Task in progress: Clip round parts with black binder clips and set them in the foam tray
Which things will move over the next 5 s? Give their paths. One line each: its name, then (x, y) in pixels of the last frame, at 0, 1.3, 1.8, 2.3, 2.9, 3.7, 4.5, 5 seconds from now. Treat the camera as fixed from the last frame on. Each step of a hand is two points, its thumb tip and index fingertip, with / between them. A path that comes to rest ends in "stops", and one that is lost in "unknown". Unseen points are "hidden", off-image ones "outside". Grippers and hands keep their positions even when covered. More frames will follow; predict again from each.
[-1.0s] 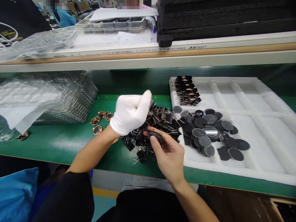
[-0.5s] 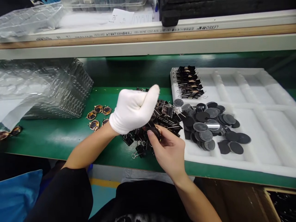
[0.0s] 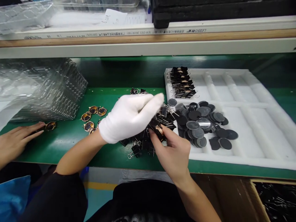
gold watch case with black disc and clips: (158, 130) hidden (198, 71) stops
black round disc: hidden hidden hidden hidden (219, 91) (187, 118) (157, 112) (160, 113)
gold watch case: hidden hidden hidden hidden hidden (108, 119) (155, 114) (159, 113)
left hand: (162, 100)/(157, 114) (152, 125)/(156, 118) unknown

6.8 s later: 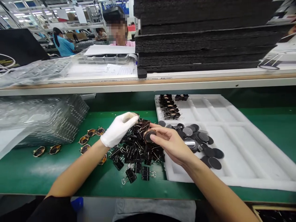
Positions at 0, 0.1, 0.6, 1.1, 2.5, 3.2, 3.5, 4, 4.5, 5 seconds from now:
black round disc: (150, 136) (147, 132) (152, 125) (155, 127) (167, 132) (161, 132) (157, 124) (149, 140) (154, 140) (157, 126)
gold watch case: (149, 136) (147, 131) (151, 125) (154, 127) (166, 132) (161, 132) (157, 125) (148, 139) (154, 139) (157, 126)
black binder clip: (139, 121) (139, 122) (144, 121) (140, 125) (151, 137) (152, 132) (159, 117) (153, 130) (157, 137) (161, 122)
black binder clip: hidden hidden hidden hidden (118, 123) (117, 122) (117, 122) (137, 124) (146, 143) (148, 133)
left hand: (140, 116)/(137, 121) (138, 114)/(137, 120) (134, 123)/(142, 121) (134, 119)/(136, 129) (143, 143)/(130, 147) (134, 129)/(137, 130) (118, 125)/(118, 120) (133, 118)/(129, 130) (144, 143)/(126, 143) (146, 133)/(138, 145)
right hand: (149, 137)/(147, 133) (146, 131)/(145, 130) (151, 124)/(151, 122) (153, 127)/(153, 125) (168, 134)/(163, 126) (159, 133)/(158, 127) (156, 124)/(157, 122) (148, 140)/(147, 129) (149, 153)/(150, 139) (157, 124)/(160, 123)

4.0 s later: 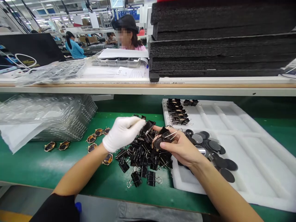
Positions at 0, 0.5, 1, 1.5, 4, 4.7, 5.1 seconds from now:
black round disc: (159, 144) (164, 144) (168, 130) (168, 133) hidden hidden hidden
gold watch case: (157, 142) (164, 144) (166, 131) (167, 132) (192, 106) stops
black binder clip: (165, 134) (169, 141) (177, 125) (178, 130) (195, 107) stops
black binder clip: (148, 126) (156, 146) (160, 135) (161, 135) (187, 107) stops
black round disc: hidden hidden hidden hidden hidden (192, 132) (163, 138)
gold watch case: hidden hidden hidden hidden (109, 159) (108, 144) (154, 141)
left hand: (143, 120)/(138, 132) (154, 146)/(135, 145) (156, 137)/(147, 147) (154, 126)/(156, 143) unknown
right hand: (159, 143)/(156, 132) (158, 157)/(159, 142) (168, 128)/(170, 127) (165, 134)/(169, 128) (202, 145)/(195, 135) (195, 136)/(193, 131) (164, 140)/(165, 132)

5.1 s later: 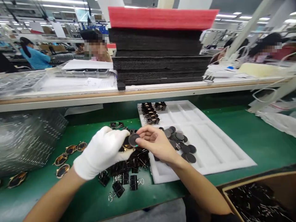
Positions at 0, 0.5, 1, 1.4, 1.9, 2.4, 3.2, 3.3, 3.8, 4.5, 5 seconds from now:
black round disc: (134, 140) (138, 137) (140, 135) (140, 137) (138, 145) (145, 131) (113, 120) (109, 120) (103, 128) (101, 131) (99, 131)
gold watch case: (128, 144) (138, 137) (140, 135) (139, 137) (138, 146) (145, 131) (113, 121) (110, 121) (104, 128) (102, 131) (100, 132)
black binder clip: hidden hidden hidden (106, 120) (130, 135) (132, 133) (92, 134) (91, 134) (94, 135) stops
left hand: (130, 141)/(126, 136) (127, 138)/(125, 125) (120, 138)/(127, 131) (114, 124)/(113, 125) (133, 137)/(128, 135) (133, 141)/(124, 145) (93, 131)/(86, 135) (93, 129)/(87, 133) (90, 121)/(88, 121) (89, 124)/(88, 120) (89, 124)/(88, 120)
right hand: (134, 141)/(136, 134) (137, 137)/(136, 133) (138, 134)/(139, 132) (138, 138)/(137, 134) (138, 145)/(136, 140) (144, 130)/(145, 127) (112, 121)/(111, 121) (108, 122)/(107, 120) (102, 129)/(101, 128) (100, 132)/(101, 131) (100, 131)/(98, 131)

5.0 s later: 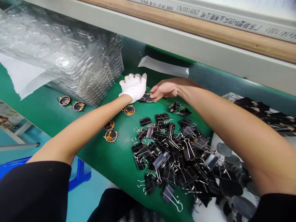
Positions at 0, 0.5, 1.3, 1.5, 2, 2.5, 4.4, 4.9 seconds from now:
black round disc: (149, 97) (150, 98) (149, 98) (148, 98) (148, 97) (188, 85) hidden (157, 101)
gold watch case: (149, 99) (150, 99) (149, 99) (148, 99) (148, 98) (188, 86) hidden (157, 102)
black binder clip: (144, 98) (144, 98) (143, 98) (143, 98) (143, 96) (186, 78) hidden (163, 98)
black binder clip: hidden hidden hidden hidden hidden (177, 107) (145, 102) (147, 102)
left hand: (144, 81)/(143, 75) (146, 78)/(142, 77) (142, 76)/(140, 73) (141, 77)/(140, 72) (142, 71)/(138, 77) (176, 113)/(179, 105) (144, 87)/(147, 78) (146, 86)/(147, 77)
right hand: (150, 98)/(149, 96) (150, 99)/(148, 96) (147, 99)/(147, 97) (148, 98)/(147, 96) (148, 98)/(147, 96) (189, 87)/(191, 86) unknown

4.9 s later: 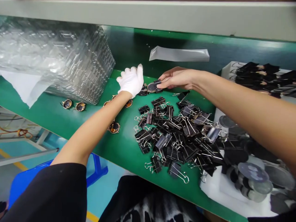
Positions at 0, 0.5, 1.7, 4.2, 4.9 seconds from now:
black round disc: (153, 88) (152, 89) (200, 99) hidden hidden
gold watch case: (153, 89) (151, 90) (214, 105) hidden hidden
black binder clip: (158, 83) (155, 85) (237, 106) hidden hidden
black binder clip: (143, 91) (146, 90) (203, 105) hidden hidden
black round disc: hidden hidden hidden (284, 194) (213, 170)
gold watch case: hidden hidden hidden (126, 100) (207, 165)
left hand: (139, 75)/(139, 66) (142, 76)/(140, 66) (182, 98)/(163, 104) (129, 110)/(128, 98) (200, 176)/(207, 163)
right hand: (155, 88)/(157, 83) (153, 91)/(154, 85) (212, 87)/(192, 89) outside/(272, 170) (199, 182)/(192, 153)

